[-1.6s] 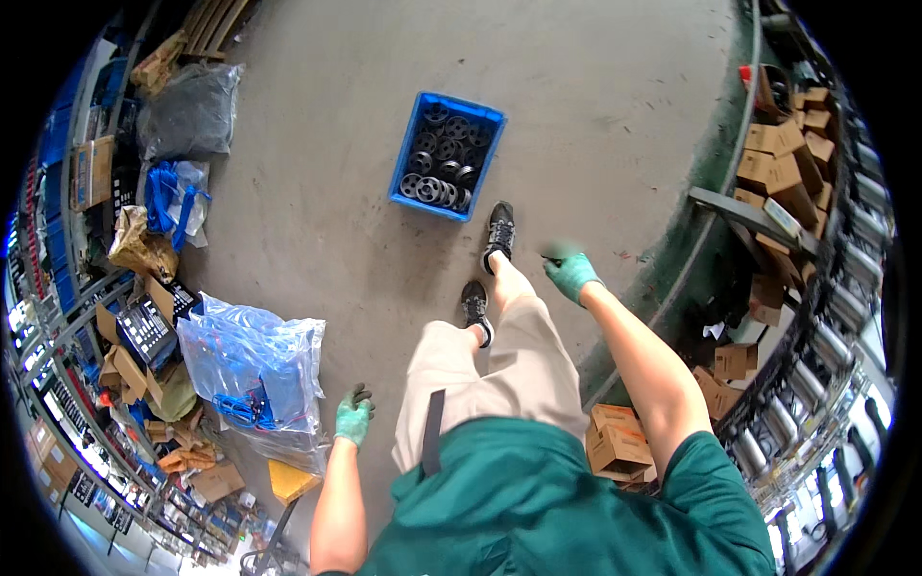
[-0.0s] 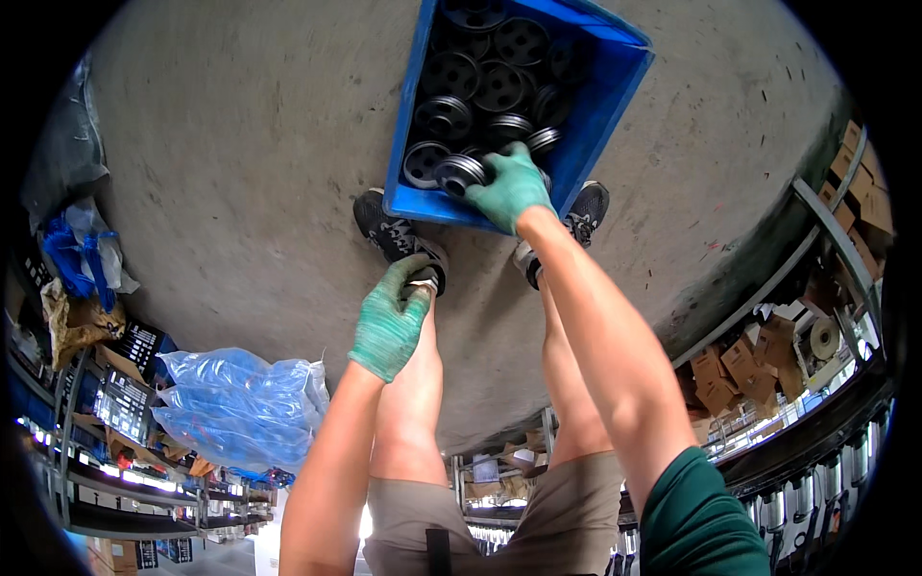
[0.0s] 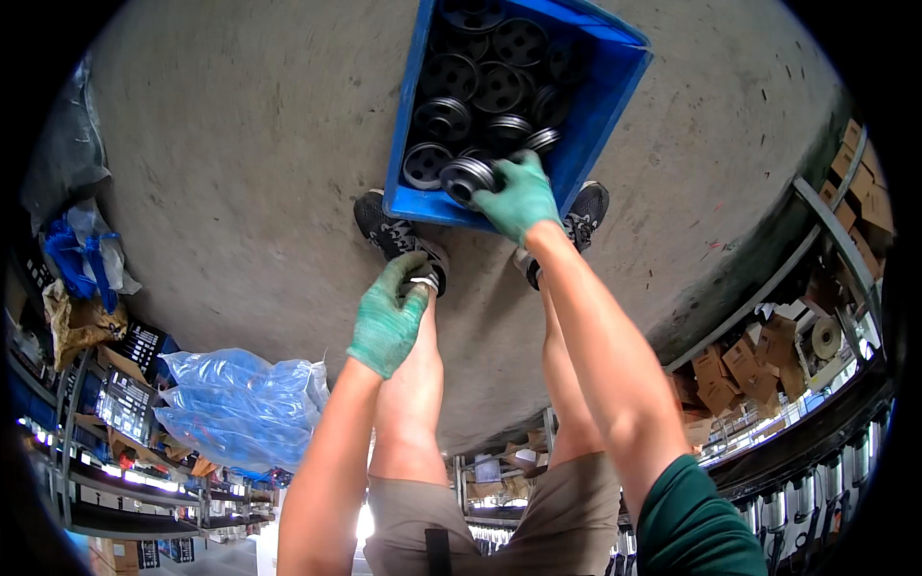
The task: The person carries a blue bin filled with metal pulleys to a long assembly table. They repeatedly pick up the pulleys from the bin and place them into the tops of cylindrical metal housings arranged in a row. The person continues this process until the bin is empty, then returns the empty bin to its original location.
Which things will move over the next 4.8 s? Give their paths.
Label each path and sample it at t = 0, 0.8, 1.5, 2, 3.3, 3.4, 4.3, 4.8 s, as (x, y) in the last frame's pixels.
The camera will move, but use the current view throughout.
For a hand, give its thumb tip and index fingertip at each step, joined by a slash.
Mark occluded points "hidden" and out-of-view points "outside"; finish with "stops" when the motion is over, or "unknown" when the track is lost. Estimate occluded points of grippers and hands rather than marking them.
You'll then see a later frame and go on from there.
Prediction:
bunch of metal pulleys: (470, 179) (604, 248) (621, 244) (621, 245) outside outside (675, 538) (673, 543)
bunch of metal pulleys: hidden (471, 163) (496, 183) (523, 191) outside outside (625, 540) (701, 525)
left hand: (419, 290)/(422, 257) (497, 181)/(482, 160) (495, 179)/(483, 157) (518, 183)/(523, 124) (679, 559)/(694, 526) (676, 555)/(691, 526) (624, 552)/(636, 534) (695, 536)/(712, 516)
right hand: (484, 197)/(495, 169) (616, 274)/(616, 243) (629, 268)/(628, 247) (631, 269)/(631, 250) outside outside (667, 539)/(674, 536) (661, 546)/(669, 542)

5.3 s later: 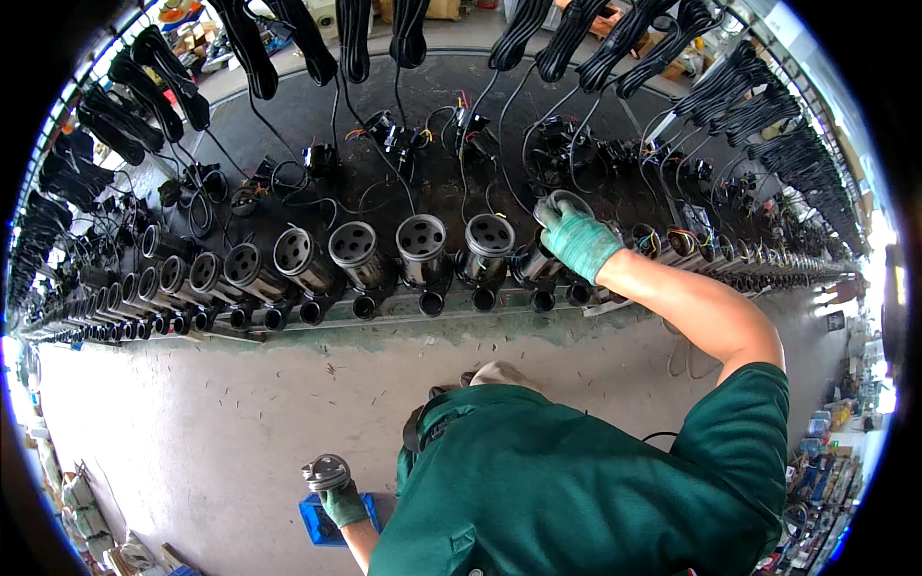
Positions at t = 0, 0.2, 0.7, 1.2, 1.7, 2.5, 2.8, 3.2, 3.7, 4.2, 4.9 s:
bunch of metal pulleys: (560, 212) (563, 234) (570, 222) (598, 230) hidden hidden hidden hidden hidden hidden hidden
bunch of metal pulleys: (327, 472) (324, 466) (329, 463) (370, 409) (632, 305) (640, 245) (642, 232) (626, 243) (653, 238) hidden hidden
metal pulley: hidden hidden hidden hidden (650, 243) (686, 235) (691, 235) (691, 235) (691, 235) hidden hidden
metal pulley: hidden hidden hidden hidden hidden hidden (663, 230) (717, 227) (704, 244) hidden hidden
left hand: (328, 478)/(319, 467) (328, 476)/(319, 465) (330, 467)/(323, 455) (393, 408)/(380, 381) (651, 309)/(629, 258) (635, 243)/(629, 226) (648, 229)/(639, 221) (623, 227)/(616, 220) (649, 227)/(650, 204) (483, 501)/(464, 500) (560, 563)/(558, 560)
right hand: (558, 240)/(554, 231) (564, 261)/(557, 254) (573, 249)/(553, 235) (600, 261)/(577, 248) (643, 220)/(618, 229) (680, 254)/(680, 232) (687, 255)/(681, 239) (711, 248)/(720, 237) (701, 263)/(704, 248) (540, 360)/(532, 354) (416, 480)/(411, 472)

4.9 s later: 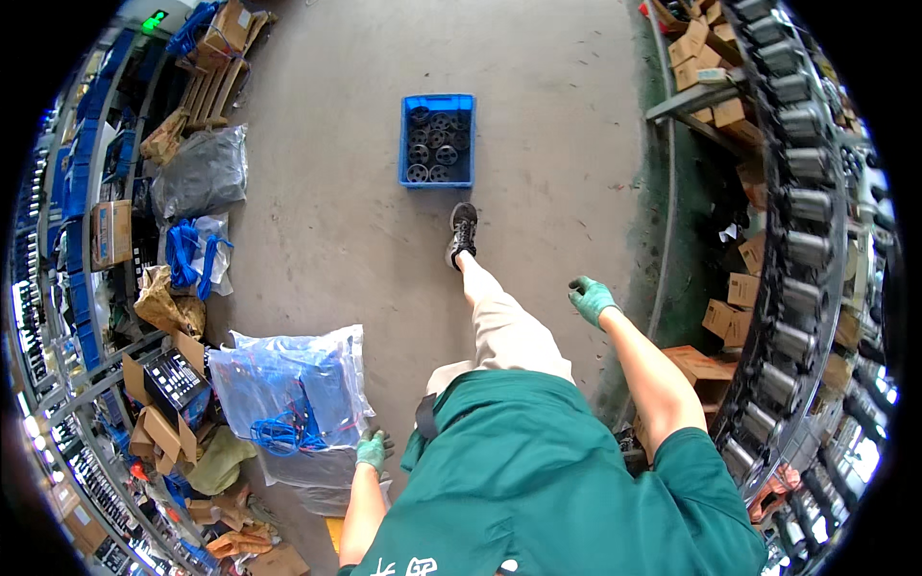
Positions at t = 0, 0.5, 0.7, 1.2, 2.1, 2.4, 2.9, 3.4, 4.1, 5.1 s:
bunch of metal pulleys: hidden hidden hidden (425, 160) (451, 161) (454, 161) (448, 174) (476, 192) (468, 196) (454, 176)
left hand: (379, 431)/(378, 424) (315, 277)/(314, 277) (334, 206)/(333, 211) (404, 182)/(408, 187) (411, 189)/(414, 192) (410, 184)/(414, 187) (410, 191)/(413, 192) (432, 178)/(443, 175) (426, 176)/(434, 180) (426, 153)/(440, 158)
right hand: (572, 295)/(572, 286) (444, 166)/(448, 167) (431, 150)/(436, 152) (419, 162)/(427, 165) (443, 169)/(438, 160) (449, 164)/(445, 159) (459, 173)/(452, 178) (480, 192)/(478, 194) (466, 196)/(473, 199) (456, 174)/(462, 176)

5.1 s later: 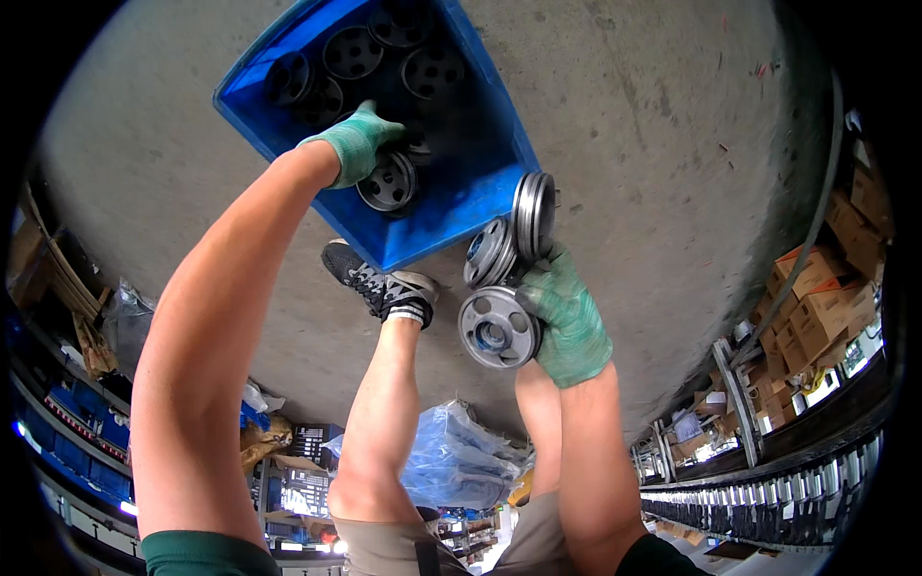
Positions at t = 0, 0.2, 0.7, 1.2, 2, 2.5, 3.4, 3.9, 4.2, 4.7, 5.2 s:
bunch of metal pulleys: (507, 269) (540, 268) (778, 541) outside (700, 566) (754, 538) (766, 512) (745, 505) (740, 509) (746, 502) (746, 518)
bunch of metal pulleys: (389, 170) (391, 155) (279, 509) outside (778, 458) (770, 446) (759, 469) (762, 471) (769, 481) (769, 514) (762, 528)
left hand: (367, 154)/(402, 137) (368, 154)/(389, 126) (290, 544)/(259, 473) outside (781, 469)/(795, 451) (772, 452)/(781, 439) (760, 475)/(765, 465) (764, 480)/(770, 470) (767, 492)/(776, 481) (766, 527)/(778, 515) (755, 535)/(761, 527)
right hand: (520, 288)/(517, 231) (549, 275)/(537, 221) (768, 498)/(782, 436) outside (697, 553)/(706, 546) (751, 532)/(760, 525) (763, 500)/(773, 493) (741, 495)/(749, 489) (736, 499)/(747, 490) (743, 490)/(749, 488) (748, 520)/(752, 512)

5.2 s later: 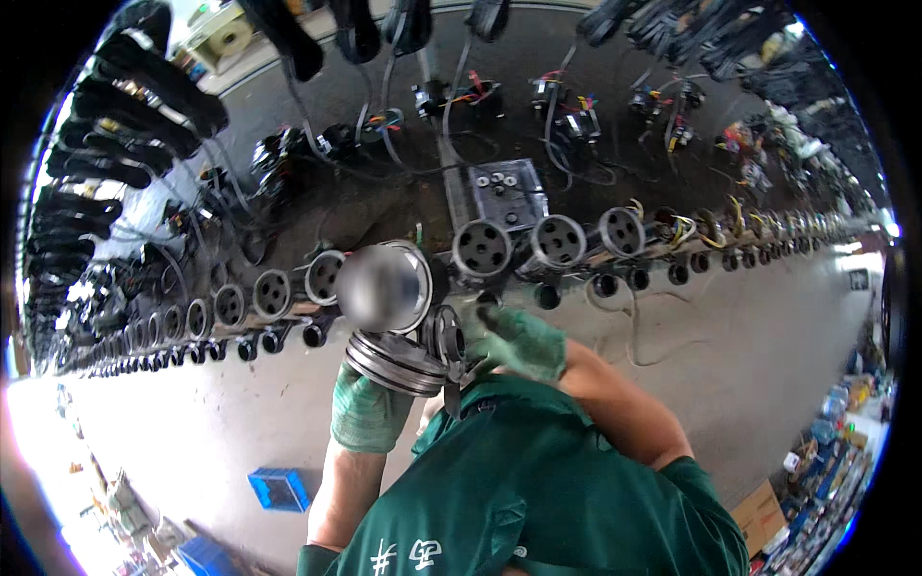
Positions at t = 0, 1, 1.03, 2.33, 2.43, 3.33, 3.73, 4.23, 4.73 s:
bunch of metal pulleys: (399, 328) (657, 254) (663, 254) hidden hidden hidden hidden hidden hidden
metal pulley: hidden (667, 226) (678, 226) (694, 221) (694, 221) hidden hidden hidden hidden
left hand: (406, 366)/(399, 335) (656, 270)/(641, 239) (660, 271)/(650, 239) (711, 220)/(716, 186) (680, 266)/(686, 233) (537, 502)/(537, 498) (501, 530)/(503, 525) outside/(409, 575) (296, 574)/(297, 571)
right hand: (495, 324)/(473, 314) (680, 247)/(680, 226) (690, 246)/(692, 223) (741, 233)/(743, 216) (724, 250)/(722, 234) (414, 342)/(413, 332) (317, 451)/(318, 445) (281, 480)/(282, 474) (274, 500)/(274, 495)

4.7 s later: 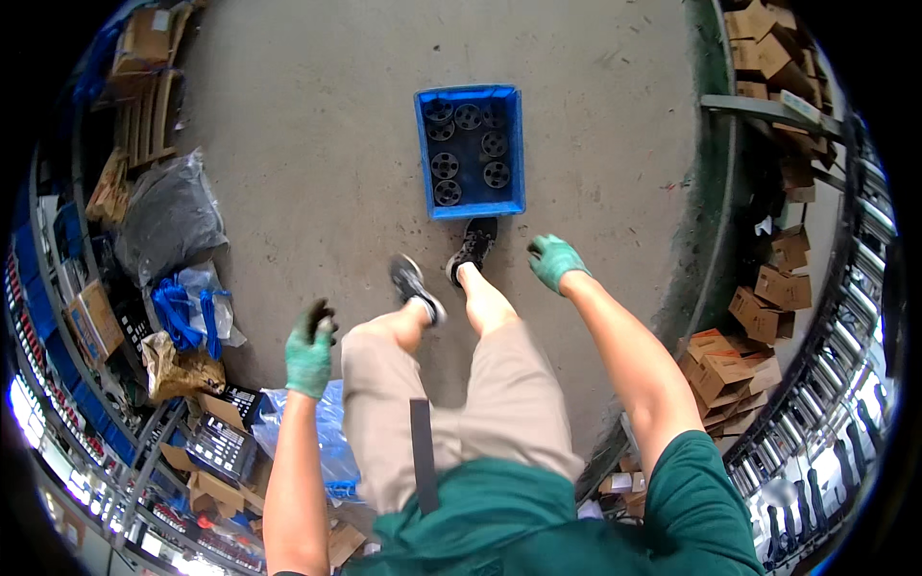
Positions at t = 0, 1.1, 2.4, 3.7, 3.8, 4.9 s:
bunch of metal pulleys: hidden (483, 196) (490, 179) (482, 203) stops
left hand: (327, 320)/(322, 301) (445, 172)/(456, 168) (442, 199)/(455, 198) (468, 130)/(462, 125) (454, 133)/(456, 127) (467, 134)/(479, 129)
right hand: (533, 259)/(534, 249) (485, 199)/(482, 192) (480, 193)/(495, 184) (483, 210)/(497, 203) stops

